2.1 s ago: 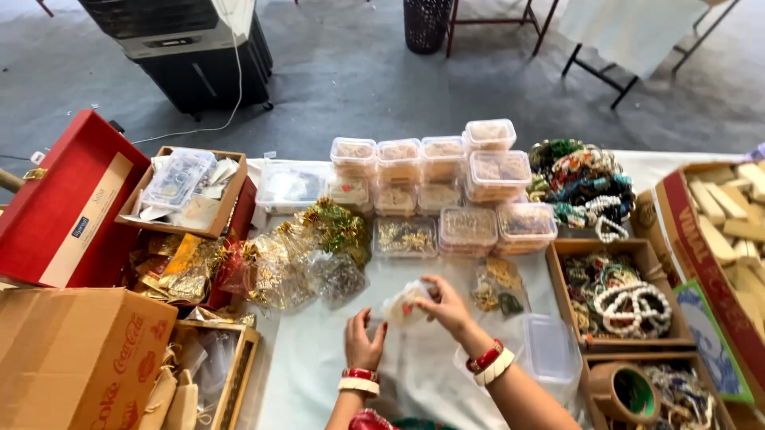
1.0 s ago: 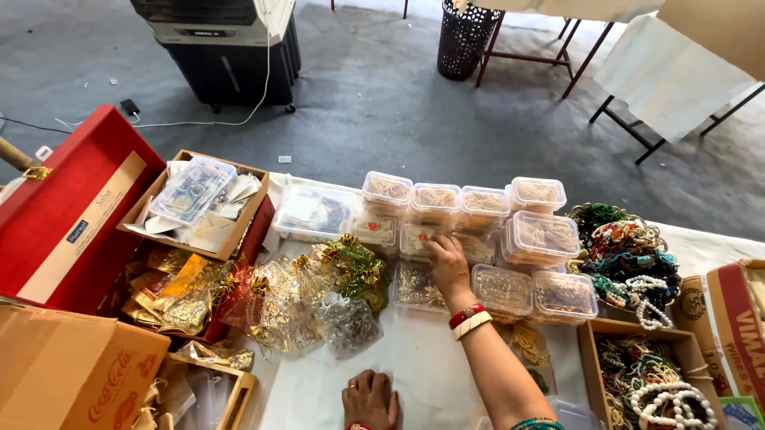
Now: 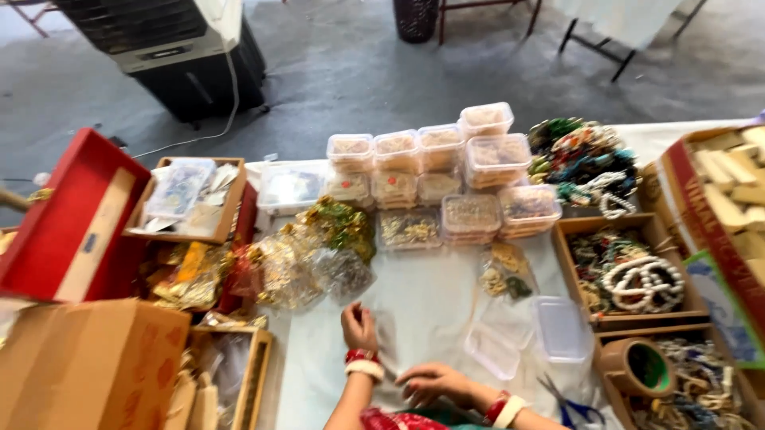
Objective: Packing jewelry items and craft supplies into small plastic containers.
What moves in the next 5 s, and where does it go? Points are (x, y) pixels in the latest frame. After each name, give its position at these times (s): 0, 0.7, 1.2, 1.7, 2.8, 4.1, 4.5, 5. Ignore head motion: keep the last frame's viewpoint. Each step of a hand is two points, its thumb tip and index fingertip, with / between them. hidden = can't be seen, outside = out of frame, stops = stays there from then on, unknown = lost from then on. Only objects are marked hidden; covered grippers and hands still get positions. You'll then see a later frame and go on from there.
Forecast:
clear bag of silver jewelry pieces: (343, 274) (341, 280) (397, 322) (393, 356) (366, 409) (420, 363) stops
left hand: (365, 310)/(358, 303) (334, 270)/(320, 273) (389, 326)/(391, 320) (385, 363)/(390, 358) (325, 382)/(331, 379) outside outside outside
right hand: (413, 388)/(400, 380) (434, 356)/(427, 361) (416, 360)/(425, 320) (406, 374)/(394, 353) (390, 422)/(388, 411) (419, 357)/(424, 355) stops

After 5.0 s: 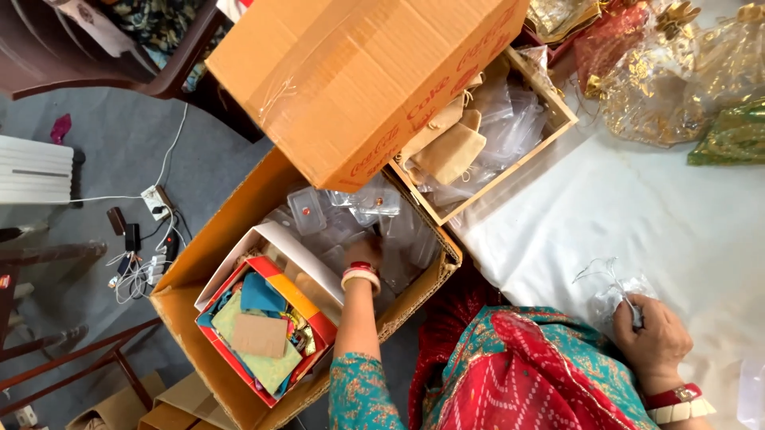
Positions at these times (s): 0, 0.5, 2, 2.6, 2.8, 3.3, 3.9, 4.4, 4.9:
clear bag of silver jewelry pieces: (619, 305) (621, 298) (611, 301) (610, 293) (634, 292) outside outside outside outside
clear hinged plastic container: hidden hidden (380, 230) (419, 211) (537, 235) (623, 296) (638, 289) (643, 293) (612, 292)
left hand: (380, 244)/(378, 241) (382, 217)/(363, 201) (365, 234)/(364, 236) (406, 249)/(431, 249) (486, 261)/(494, 229) (585, 305)/(608, 291) (588, 288)/(610, 286) (593, 289)/(599, 284) (596, 254)/(566, 226)
right hand: (624, 302)/(630, 304) (629, 297)/(633, 299) (613, 297)/(617, 298) (606, 293)/(615, 288) (669, 287)/(666, 287) outside outside (644, 334)/(661, 325) (678, 342)/(686, 347)

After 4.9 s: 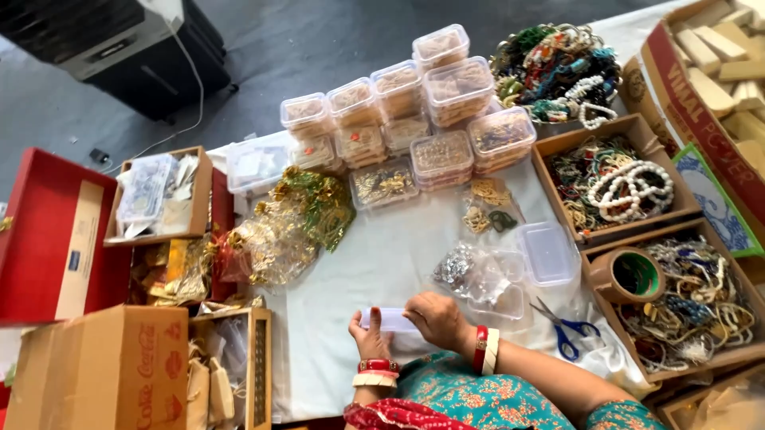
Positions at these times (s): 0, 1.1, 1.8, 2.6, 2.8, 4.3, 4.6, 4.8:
clear hinged plastic container: (390, 320) (364, 300) (386, 302) (374, 304) (386, 295) (378, 310) (338, 300) (354, 303)
white wiping cloth: (607, 357) (585, 350) (511, 296) (431, 290) (429, 293) (400, 284) (405, 268) (407, 260)
left hand: (375, 308)/(359, 311) (330, 298)/(361, 286) (351, 296)/(370, 281) (355, 312)/(348, 270) (352, 298)/(370, 263) (355, 304)/(352, 273) (300, 306)/(319, 279) (321, 299)/(339, 271)
right hand: (405, 314)/(411, 311) (584, 360)/(598, 345) (534, 308)/(526, 289) (403, 322)/(388, 312) (392, 317)/(389, 313) (412, 310)/(400, 287) unknown

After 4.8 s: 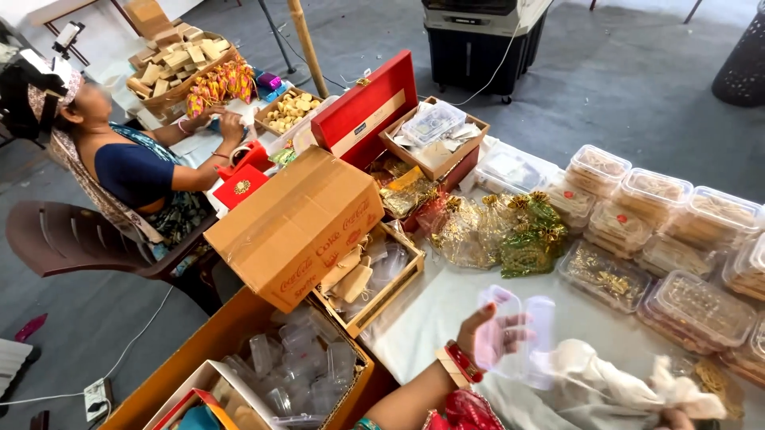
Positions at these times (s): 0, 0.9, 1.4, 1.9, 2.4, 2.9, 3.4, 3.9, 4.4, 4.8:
clear hinged plastic container: (502, 332) (552, 387) (571, 379) (526, 373) (545, 369) (603, 363) (593, 350) (714, 408) (732, 400) outside
white wiping cloth: (594, 355) (590, 339) (567, 350) (543, 362) (678, 370) (665, 388) outside (675, 403) (632, 400) outside
left hand: (488, 303)/(509, 298) (552, 348)/(573, 364) (564, 371)/(568, 347) (508, 331)/(562, 335) (498, 344)/(540, 353) (526, 364)/(510, 326) (496, 336)/(485, 304) (510, 338)/(536, 335) (503, 324)/(519, 306) (486, 302)/(508, 287)

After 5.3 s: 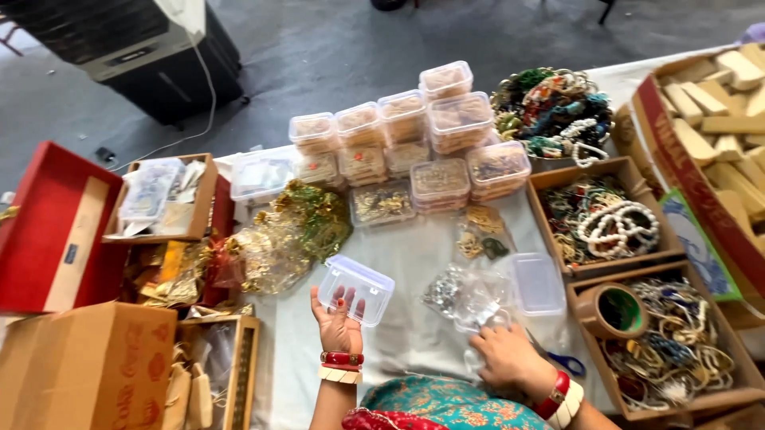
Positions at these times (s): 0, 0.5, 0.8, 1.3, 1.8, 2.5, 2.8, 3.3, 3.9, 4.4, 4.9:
clear bag of silver jewelry pieces: (454, 291) (454, 291) (454, 297) (441, 283) (383, 299) (373, 258) (387, 272) (401, 303) (399, 310) (410, 316) (411, 315)
clear hinged plastic container: (355, 293) (372, 301) (372, 301) (372, 301) (372, 301) (372, 301) (372, 301) (372, 301) (372, 301) (381, 301) (389, 305)
white wiping cloth: (488, 346) (507, 340) stops
left hand: (342, 300)/(316, 286) (359, 318)/(359, 318) (277, 337)/(265, 337) (379, 324)/(402, 334) (384, 320)/(375, 299) (373, 280)/(365, 255) (365, 297)/(377, 277) (393, 320)/(374, 314) (385, 314)/(370, 300) (396, 321)/(400, 314) (392, 317)/(376, 304)
right hand: (482, 371)/(474, 345) (475, 305)/(491, 286) (473, 297)/(486, 295) (456, 283)/(464, 286) (428, 319)/(425, 287) (405, 271)/(400, 254) (411, 277)/(407, 252) (428, 311)/(423, 282) (429, 311)/(418, 290) (426, 305)/(418, 300) (430, 288)/(437, 272)

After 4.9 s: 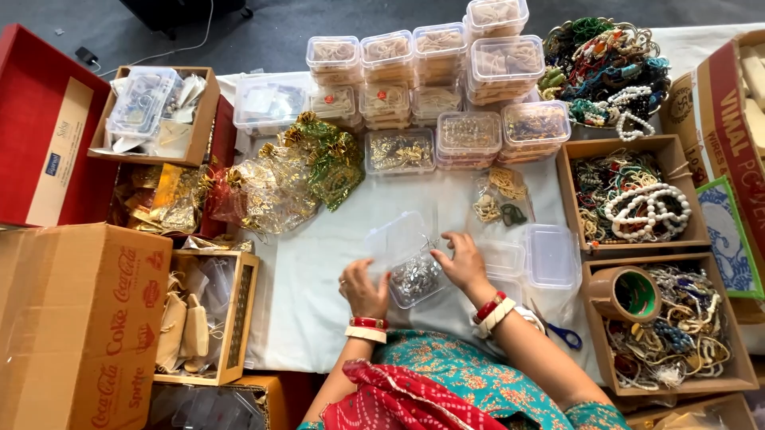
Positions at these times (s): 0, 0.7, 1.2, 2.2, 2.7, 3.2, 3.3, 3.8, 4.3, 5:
clear bag of silver jewelry pieces: (415, 278) (414, 281) (421, 277) (418, 277) (412, 284) (387, 153) (387, 155) (371, 154) stops
clear hinged plastic container: (415, 279) (414, 278) (419, 272) (418, 276) (411, 287) (383, 153) (383, 154) (371, 154) stops
left hand: (392, 276)/(377, 261) (390, 267)/(364, 243) (406, 300)/(406, 288) (413, 307)/(411, 300) (348, 271)/(332, 267) (356, 276)/(341, 271) (357, 277)/(342, 272) (357, 276)/(341, 270) (342, 271)/(339, 275) outside
right hand: (436, 252)/(445, 235) (438, 275)/(425, 264) (459, 254)/(458, 237) (448, 291)/(442, 282) (438, 284)/(403, 249) (416, 179)/(395, 148) (417, 162)/(395, 146) (415, 171)/(388, 154) (406, 295)/(381, 275) (383, 295)/(365, 276)

